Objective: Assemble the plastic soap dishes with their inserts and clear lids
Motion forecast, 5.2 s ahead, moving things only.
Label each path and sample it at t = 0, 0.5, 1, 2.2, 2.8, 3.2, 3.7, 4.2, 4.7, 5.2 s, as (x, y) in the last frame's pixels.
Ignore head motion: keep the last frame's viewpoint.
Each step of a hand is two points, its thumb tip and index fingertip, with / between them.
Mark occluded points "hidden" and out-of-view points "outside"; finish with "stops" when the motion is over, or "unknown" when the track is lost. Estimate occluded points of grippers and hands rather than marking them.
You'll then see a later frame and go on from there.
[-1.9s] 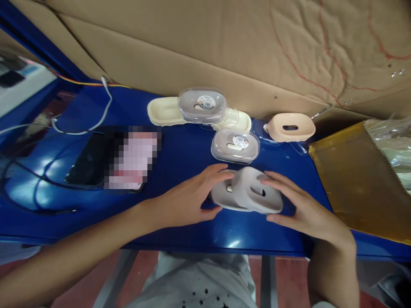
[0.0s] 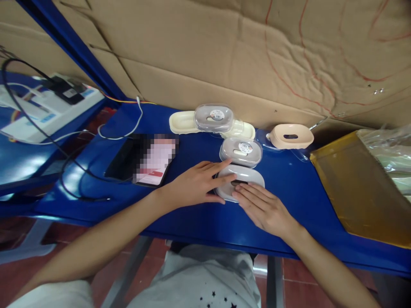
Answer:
grey soap dish with cream base: hidden hidden (233, 193) hidden hidden hidden (229, 198) (228, 185) (225, 186) (238, 197)
grey slotted insert: (241, 183) (240, 182) (239, 181) (237, 183) (234, 183) (235, 184) (238, 184) (244, 184) (251, 185) (287, 175)
left hand: (221, 200)/(236, 178) (222, 199)/(234, 180) (224, 199)/(234, 184) (224, 200)/(235, 184) (225, 205)/(237, 169) (224, 204)/(236, 170) (230, 209)/(231, 161) (237, 207)/(233, 159) (237, 206)/(233, 160) (222, 211)/(240, 185)
right hand: (245, 202)/(235, 194) (241, 204)/(233, 192) (240, 202)/(230, 192) (250, 201)/(251, 174) (245, 208)/(243, 175) (244, 207)/(237, 186) (247, 207)/(244, 190) (246, 210)/(250, 199) (248, 205)/(254, 187) (283, 189)/(287, 169)

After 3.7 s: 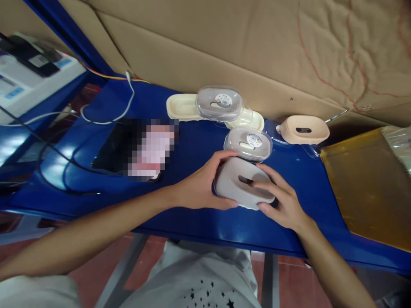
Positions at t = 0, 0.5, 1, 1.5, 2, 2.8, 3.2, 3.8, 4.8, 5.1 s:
grey soap dish with cream base: (235, 197) (235, 183) (232, 185) (244, 195) (242, 188) (243, 188) (243, 188) (243, 188) (228, 187) (235, 188)
grey slotted insert: (245, 182) (254, 184) (261, 185) (295, 173) (299, 164) stops
clear lid with sticker: (309, 149) (309, 149) (309, 149) (309, 149) (309, 149) (311, 152) (309, 155) (299, 161) (272, 189) (260, 183)
left hand: (236, 209)/(239, 156) (246, 211)/(242, 155) (245, 208)/(242, 156) (225, 208)/(248, 183) (224, 200)/(242, 178) (224, 200)/(243, 177) (224, 201)/(244, 177) (224, 202)/(245, 175) (210, 201)/(230, 168) (218, 202)/(235, 165)
right hand: (253, 207)/(251, 188) (254, 211)/(257, 198) (256, 206)/(263, 187) (290, 187)/(296, 166) (312, 158)/(310, 149) (299, 153)/(313, 141) (303, 159)/(313, 149) (291, 168)/(300, 151) (269, 212)/(266, 170) (259, 213)/(259, 170)

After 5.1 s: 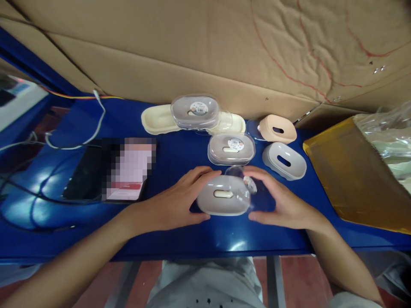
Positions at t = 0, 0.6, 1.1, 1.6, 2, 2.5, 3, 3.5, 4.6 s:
grey soap dish with cream base: (223, 195) (228, 200) (228, 200) (229, 198) (228, 198) (229, 196) (227, 196) (226, 183) (207, 176)
grey slotted insert: (284, 161) (284, 161) (284, 161) (284, 161) (284, 161) (284, 161) (284, 161) (284, 161) (297, 164)
clear lid with sticker: (244, 188) (228, 197) (229, 197) (229, 194) (228, 195) (228, 193) (227, 193) (226, 181) (207, 173)
left hand: (208, 213)/(221, 172) (216, 220)/(227, 171) (217, 217)/(230, 177) (215, 217)/(229, 175) (216, 217)/(231, 175) (216, 215)/(230, 173) (219, 218)/(233, 185) (216, 206)/(226, 173) (189, 193)/(206, 164)
right hand: (249, 218)/(243, 175) (234, 220)/(223, 189) (233, 220)/(224, 191) (231, 219)/(223, 190) (229, 221)/(222, 189) (229, 218)/(220, 184) (228, 225)/(221, 190) (256, 184)/(251, 168) (286, 173)/(292, 149)

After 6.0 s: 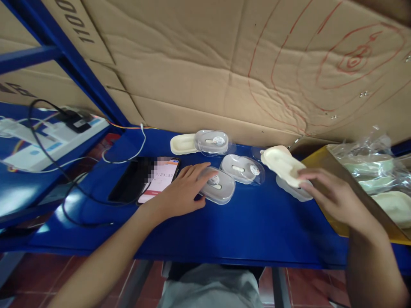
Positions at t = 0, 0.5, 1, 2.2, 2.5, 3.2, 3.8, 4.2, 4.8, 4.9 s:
grey slotted insert: (295, 189) (295, 189) (293, 183) (247, 214) (250, 217) stops
clear lid with sticker: (259, 154) (259, 154) (259, 154) (259, 154) (259, 154) (259, 154) (263, 154) (264, 152) (250, 217) (249, 217)
cream soap dish base: (284, 166) (260, 214) (249, 213) hidden hidden hidden hidden hidden hidden hidden
peach slotted insert: (275, 156) (275, 156) (275, 156) (275, 156) (275, 156) (276, 156) (277, 175) stops
left hand: (200, 194)/(216, 175) (225, 218)/(241, 215) (235, 231)/(243, 231) (238, 235)/(248, 212) (237, 235)/(247, 212) (236, 234)/(245, 214) (236, 234)/(246, 212) (234, 233)/(246, 207) (236, 234)/(243, 194) (236, 235)/(244, 195)
right hand: (303, 187)/(298, 181) (275, 241)/(267, 234) (289, 194)/(292, 177) (247, 238)/(242, 216) (247, 238)/(241, 218) (270, 165)/(268, 151) (264, 166)/(260, 146) (262, 163)/(263, 147) (256, 243)/(254, 214) (254, 241)/(252, 212)

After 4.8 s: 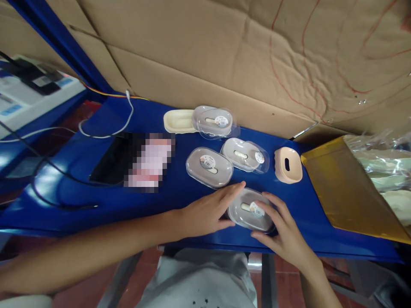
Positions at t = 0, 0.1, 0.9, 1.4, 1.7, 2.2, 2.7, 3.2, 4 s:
grey soap dish with cream base: (209, 168) (209, 168) (209, 168) (209, 168) (209, 168) (213, 173) (213, 184) (218, 187) (283, 163)
grey slotted insert: (251, 210) (251, 211) (247, 211) (253, 217) (300, 164) (272, 140) (261, 139) stops
clear lid with sticker: (209, 165) (209, 165) (209, 165) (209, 165) (209, 165) (213, 171) (214, 181) (218, 185) (285, 156)
clear lid with sticker: (252, 209) (251, 209) (248, 209) (253, 214) (305, 159) (272, 135) (263, 135) stops
peach slotted insert: (288, 164) (288, 164) (288, 164) (288, 164) (288, 164) (288, 164) (288, 164) (289, 192) (294, 195)
left hand: (233, 222)/(245, 183) (233, 223)/(247, 184) (233, 222)/(249, 187) (235, 226)/(252, 196) (224, 198)/(235, 174) (208, 193)/(216, 160) (201, 199)/(222, 169) (204, 201)/(224, 171) (226, 194)/(228, 156)
right hand: (254, 232)/(255, 205) (251, 230)/(253, 203) (250, 230)/(252, 203) (256, 233)/(257, 205) (296, 178)/(313, 150) (270, 149)/(274, 129) (263, 154)/(267, 128) (287, 170)/(287, 159) (284, 178)/(295, 149)

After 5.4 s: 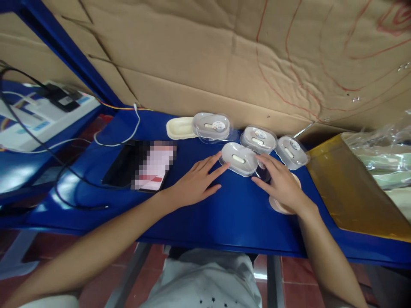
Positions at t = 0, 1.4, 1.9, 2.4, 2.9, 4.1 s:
grey slotted insert: (239, 159) (253, 163) (229, 176) (227, 179) (226, 181) (232, 169)
cream soap dish base: hidden (227, 185) (224, 192) (224, 194) (226, 196) (234, 208)
left hand: (219, 183)/(230, 164) (217, 200)/(226, 165) (219, 195)/(221, 154) (219, 198)/(227, 167) (220, 197)/(228, 171) (228, 221)/(233, 204)
right hand: (254, 178)/(253, 156) (264, 169)/(258, 168) (233, 195)/(227, 184) (231, 198)/(220, 188) (232, 201)/(226, 179) (244, 190)/(242, 170)

